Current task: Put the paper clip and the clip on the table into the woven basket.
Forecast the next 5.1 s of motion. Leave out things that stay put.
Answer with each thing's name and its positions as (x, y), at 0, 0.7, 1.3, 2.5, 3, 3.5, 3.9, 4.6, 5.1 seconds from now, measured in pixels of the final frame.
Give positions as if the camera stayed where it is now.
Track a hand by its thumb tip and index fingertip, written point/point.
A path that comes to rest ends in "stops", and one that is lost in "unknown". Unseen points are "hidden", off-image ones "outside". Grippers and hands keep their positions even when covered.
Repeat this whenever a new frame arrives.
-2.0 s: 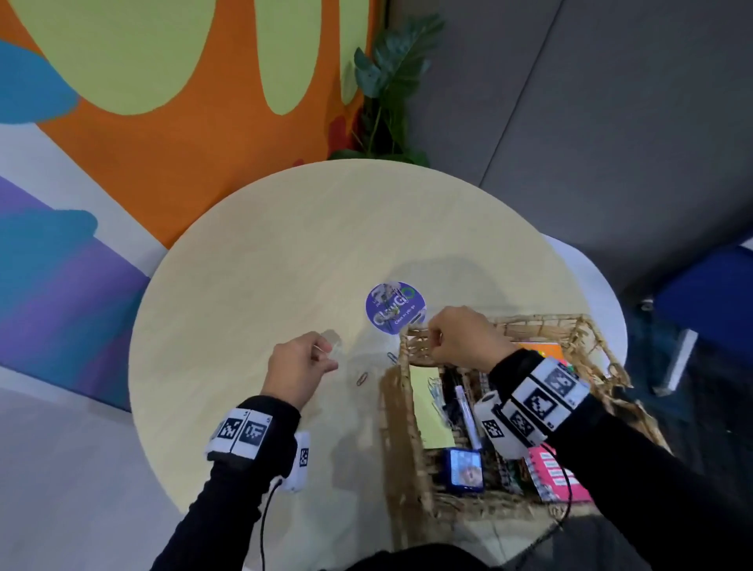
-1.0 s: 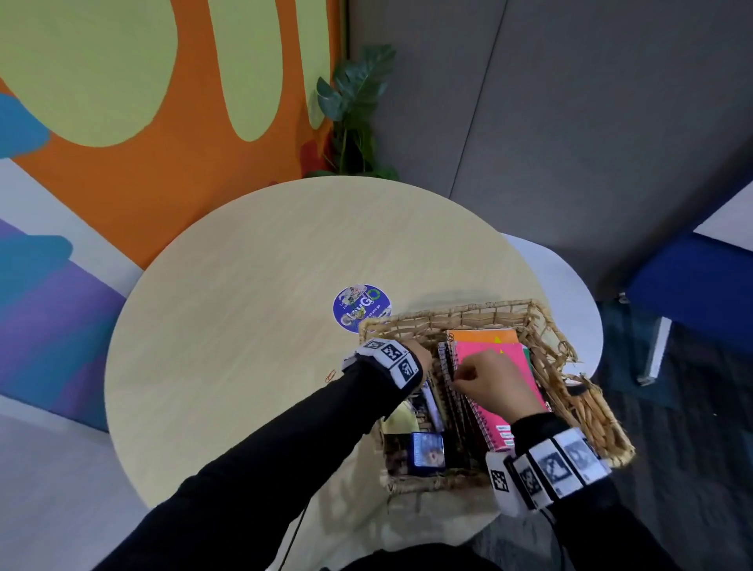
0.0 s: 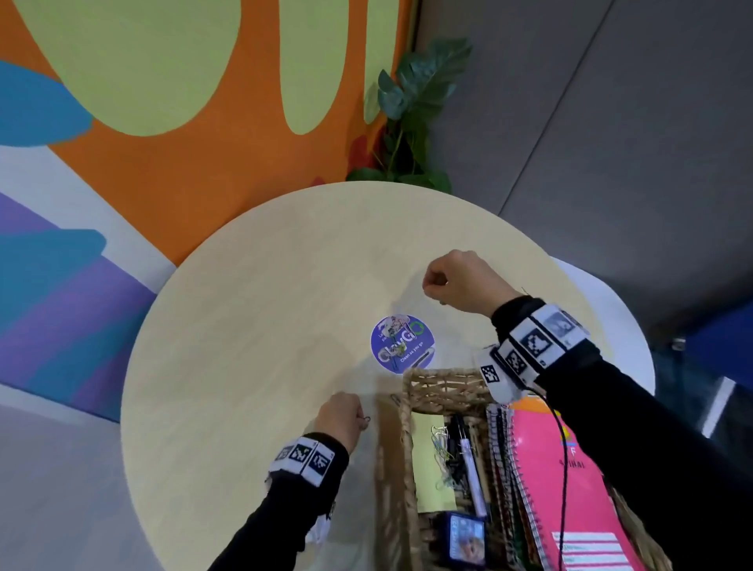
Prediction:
red paper clip: (365, 421) (356, 395) hidden hidden hidden hidden hidden hidden hidden
left hand: (363, 419)/(356, 418) (355, 394)/(350, 399) (378, 374)/(382, 369) (478, 451)/(469, 455) (372, 348)/(377, 350) (370, 360)/(376, 363) (392, 360)/(391, 353) (386, 358)/(394, 352) (429, 385)/(426, 389)
right hand: (436, 288)/(432, 296) (417, 330)/(417, 311) (449, 340)/(454, 343) (520, 457)/(524, 463) (467, 294)/(461, 301) (398, 344)/(407, 341) (396, 346)/(407, 347) (454, 437)/(451, 447) (457, 428)/(460, 419)

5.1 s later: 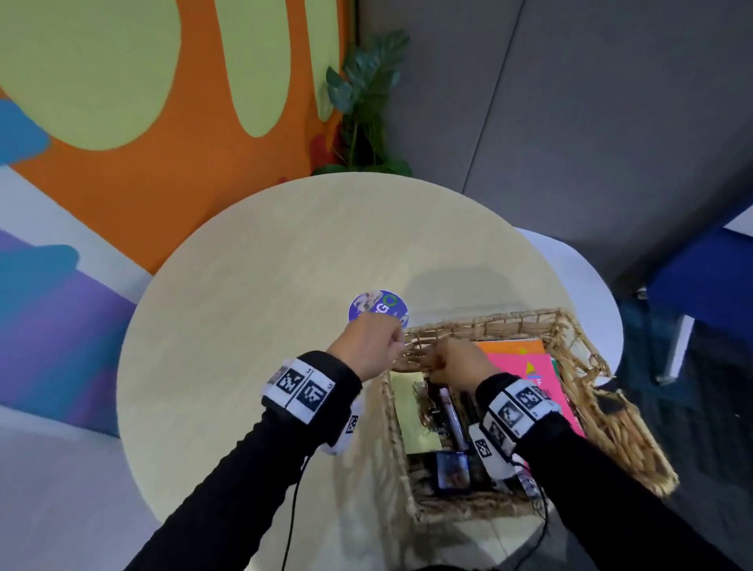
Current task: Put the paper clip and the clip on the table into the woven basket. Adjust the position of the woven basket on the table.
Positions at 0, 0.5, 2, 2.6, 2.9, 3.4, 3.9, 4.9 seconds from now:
woven basket with stationery: (506, 414) (506, 414) (506, 414) (506, 414) (506, 414) (506, 414) (506, 414) (470, 382)
left hand: (398, 338)/(397, 342) (446, 387)/(446, 395) (333, 358)/(333, 360) (342, 364)/(348, 359) (381, 349)/(391, 348) (419, 394)/(418, 395) (447, 372)/(448, 379) (367, 406)/(357, 383)
right hand: (432, 376)/(435, 369) (496, 390)/(501, 398) (371, 305)/(368, 310) (398, 306)/(392, 310) (431, 399)/(426, 400) (483, 380)/(487, 379) (542, 412)/(544, 415) (610, 426)/(608, 428)

